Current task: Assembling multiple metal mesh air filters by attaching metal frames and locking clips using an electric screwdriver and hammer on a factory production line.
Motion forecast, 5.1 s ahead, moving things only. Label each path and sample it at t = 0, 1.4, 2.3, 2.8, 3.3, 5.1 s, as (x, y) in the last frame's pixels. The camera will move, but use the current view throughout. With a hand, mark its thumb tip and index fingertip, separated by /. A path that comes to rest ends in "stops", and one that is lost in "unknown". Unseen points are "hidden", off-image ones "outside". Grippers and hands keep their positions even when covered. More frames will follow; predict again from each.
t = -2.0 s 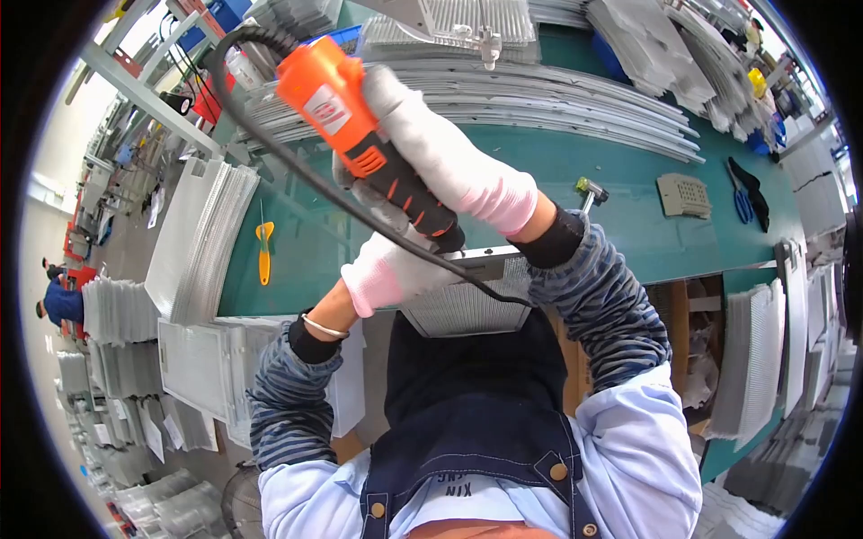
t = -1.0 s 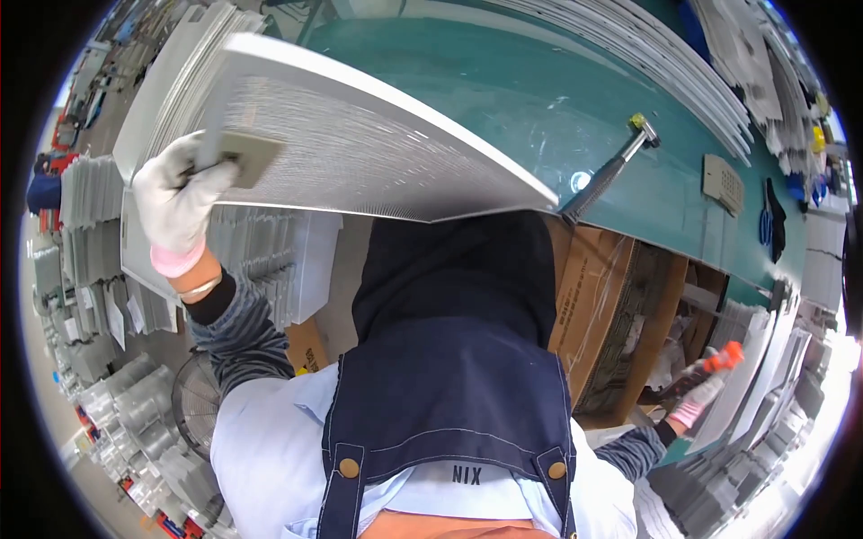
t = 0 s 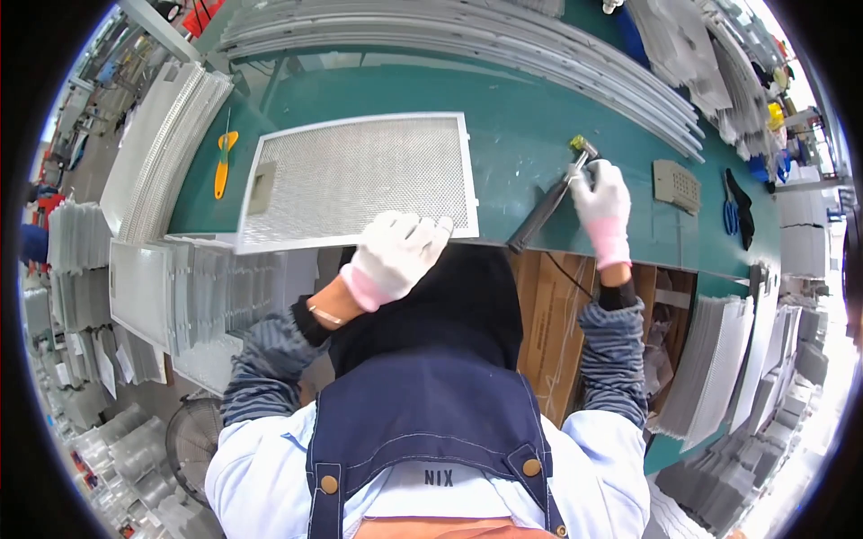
framed metal mesh filter: (359, 181) (406, 224) (482, 123) (487, 131) (368, 79) (166, 365)
black-handled hammer: (553, 197) (564, 152) (550, 153) (537, 154) hidden (544, 125)
left hand: (428, 250)/(446, 227) (426, 285)/(449, 195) (350, 94)/(343, 95) (361, 104)/(362, 66) (288, 225)/(294, 205) (211, 401)/(204, 400)
right hand: (569, 171)/(591, 166) (555, 141)/(561, 144) (512, 162)/(506, 142) (586, 110)/(568, 66) (515, 119)/(507, 109) (477, 144)/(466, 127)

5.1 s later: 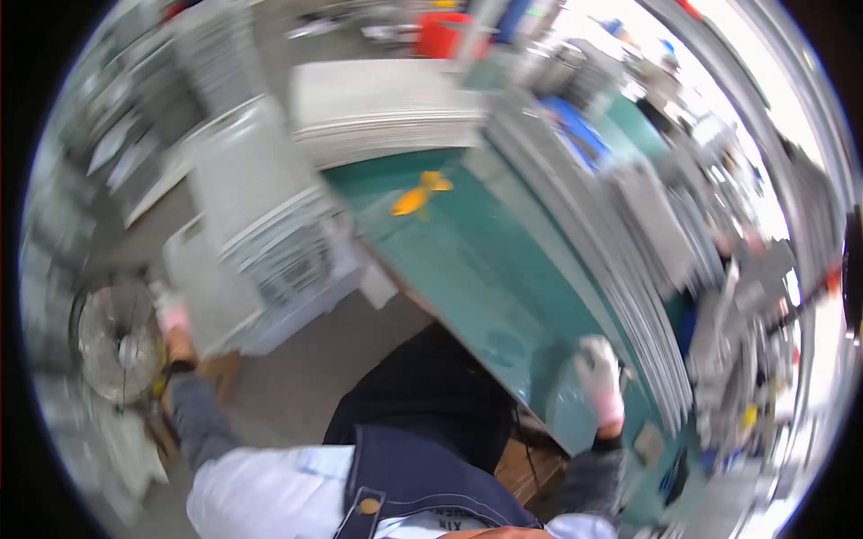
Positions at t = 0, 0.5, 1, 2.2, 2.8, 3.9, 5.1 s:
black-handled hammer: (614, 371) (615, 417) stops
notched metal mesh sheet: (384, 92) (384, 92) (376, 90) (212, 74) (533, 309) (537, 349) (503, 344)
notched metal mesh sheet: hidden (658, 223) (658, 223) hidden (655, 224) (562, 370) hidden
left hand: (176, 300)/(170, 291) (485, 137)/(483, 99) (482, 121)/(477, 97) (250, 66)/outside (543, 204)/(560, 222) (570, 238)/(588, 265) (556, 254)/(567, 263)
right hand: (581, 360)/(585, 345) (673, 254)/(676, 245) (672, 251)/(677, 237) (657, 255)/(665, 235) (666, 254)/(665, 240) (584, 390)/(593, 368) outside

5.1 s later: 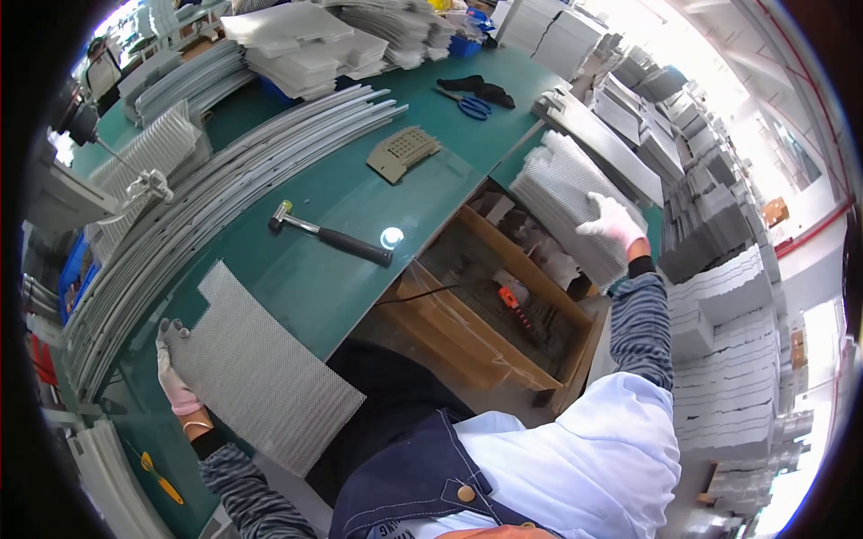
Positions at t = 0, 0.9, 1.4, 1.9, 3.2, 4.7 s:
notched metal mesh sheet: (263, 371) (263, 371) (265, 373) (265, 366) (223, 374) (309, 401)
notched metal mesh sheet: (583, 195) (580, 202) (609, 158) (253, 346) hidden hidden
left hand: (162, 335)/(169, 316) (161, 338)/(167, 318) (161, 342)/(166, 322) (140, 350)/(165, 318) (121, 374)/(129, 351) (271, 349)/(262, 340)
right hand: (588, 233)/(595, 190) (583, 232)/(592, 199) (654, 171)/(655, 166) (297, 315)/(283, 295) (304, 362)/(293, 355) (401, 157)/(397, 141)

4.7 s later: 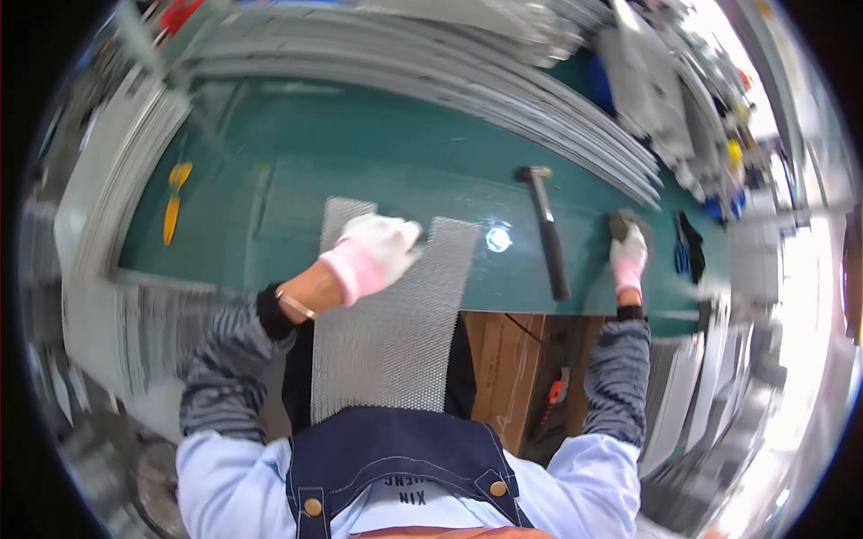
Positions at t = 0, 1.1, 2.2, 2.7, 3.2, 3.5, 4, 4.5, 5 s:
notched metal mesh sheet: (388, 321) (369, 332) (366, 328) (371, 327) (367, 327) (368, 325) (365, 326) (351, 270) (342, 247)
gray-beige locking clip plate: (628, 229) (398, 202) (385, 237) (384, 241) (380, 240) (378, 229) (376, 226) (475, 131) (441, 290)
thin green-handled pick tool: (170, 190) (170, 190) (170, 190) (170, 190) (170, 190) (170, 190) (170, 190) (170, 190) (252, 215)
left hand: (411, 252)/(407, 235) (396, 267)/(427, 233) (362, 230)/(365, 219) (361, 231)/(366, 219) (362, 231)/(368, 218) (346, 239)/(337, 172) (342, 263)/(329, 205) (308, 303)/(302, 288) (167, 183)/(151, 172)
right hand: (617, 233)/(626, 219) (415, 212)/(404, 197) (403, 266)/(399, 233) (388, 269)/(391, 252) (399, 270)/(398, 248) (383, 273)/(385, 207) (374, 252)/(384, 204) (516, 171)/(495, 131) (474, 303)/(456, 290)

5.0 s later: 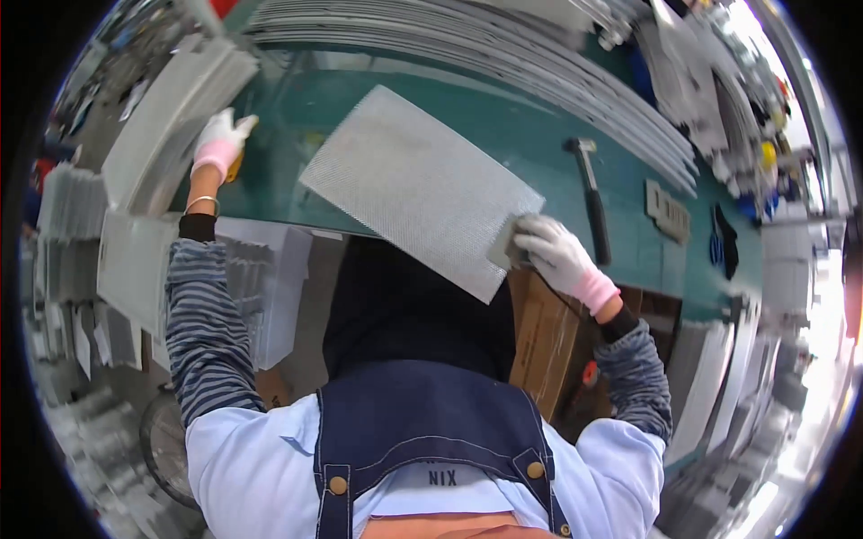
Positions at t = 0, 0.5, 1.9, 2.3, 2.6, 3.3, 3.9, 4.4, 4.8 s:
notched metal mesh sheet: (421, 191) (431, 191) (434, 195) (428, 192) (424, 193) (498, 176) (423, 247) (432, 257) (451, 257)
gray-beige locking clip plate: (507, 243) (503, 247) (504, 248) (500, 248) (498, 246) (580, 33) (444, 153) (436, 167) (468, 176)
thin green-handled pick tool: (342, 153) (449, 199) (306, 143) (239, 139) stops
left hand: (253, 118)/(235, 108) (428, 208)/(441, 183) (317, 171)/(312, 161) (438, 225)/(463, 187) (454, 246)/(480, 209) (420, 82)/(414, 87) (367, 306)/(359, 296) (347, 305)/(357, 295) (398, 150)/(407, 160)
right hand: (535, 259)/(521, 243) (518, 271)/(511, 237) (518, 272)/(510, 238) (515, 265)/(506, 239) (515, 260)/(506, 235) (563, 302)/(561, 227) (466, 312)/(459, 295) (460, 362)/(459, 340) (573, 250)/(568, 239)

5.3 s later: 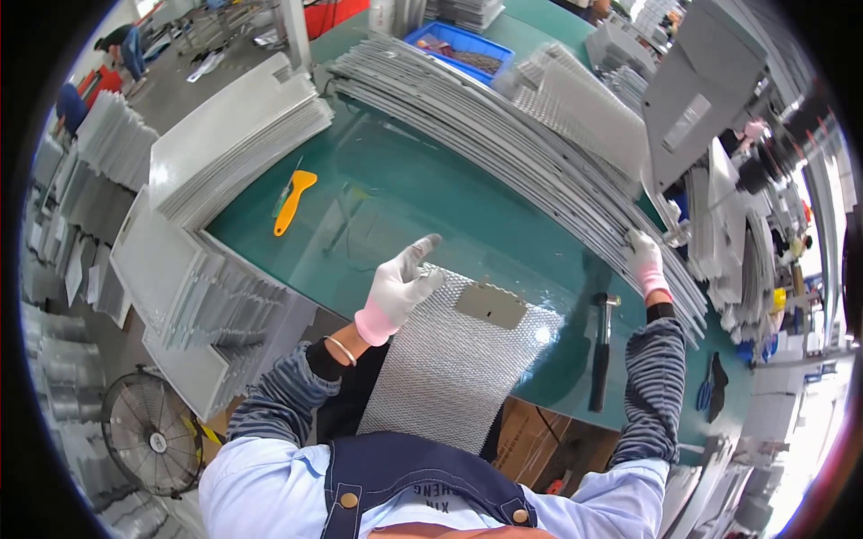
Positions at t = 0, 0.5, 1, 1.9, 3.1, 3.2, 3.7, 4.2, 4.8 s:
notched metal mesh sheet: (452, 361) (474, 375) (463, 371) (464, 370) (480, 406) (479, 412) (456, 430) (471, 450) (484, 434)
gray-beige locking clip plate: (489, 305) (484, 311) (476, 301) (512, 317) (535, 361) (536, 367) (522, 388) (514, 414) (554, 398)
long aluminum frame strip: hidden (605, 203) (627, 210) (533, 163) (427, 243) (385, 262) (363, 297) (401, 348) (425, 279)
left hand: (444, 272)/(445, 250) (442, 282)/(450, 277) (443, 273)/(456, 275) (475, 296)/(481, 291) (477, 341)/(500, 313) (475, 345)/(496, 320) (460, 361)/(480, 339) (420, 379)/(442, 331) (447, 374)/(443, 351)
right hand: (626, 251)/(631, 239) (627, 241)/(623, 228) (636, 225)/(637, 210) (626, 226)/(626, 227) (606, 345)/(596, 336) (581, 346)/(569, 339) (572, 391)/(565, 370) (592, 434)/(582, 410) (567, 395)/(567, 350)

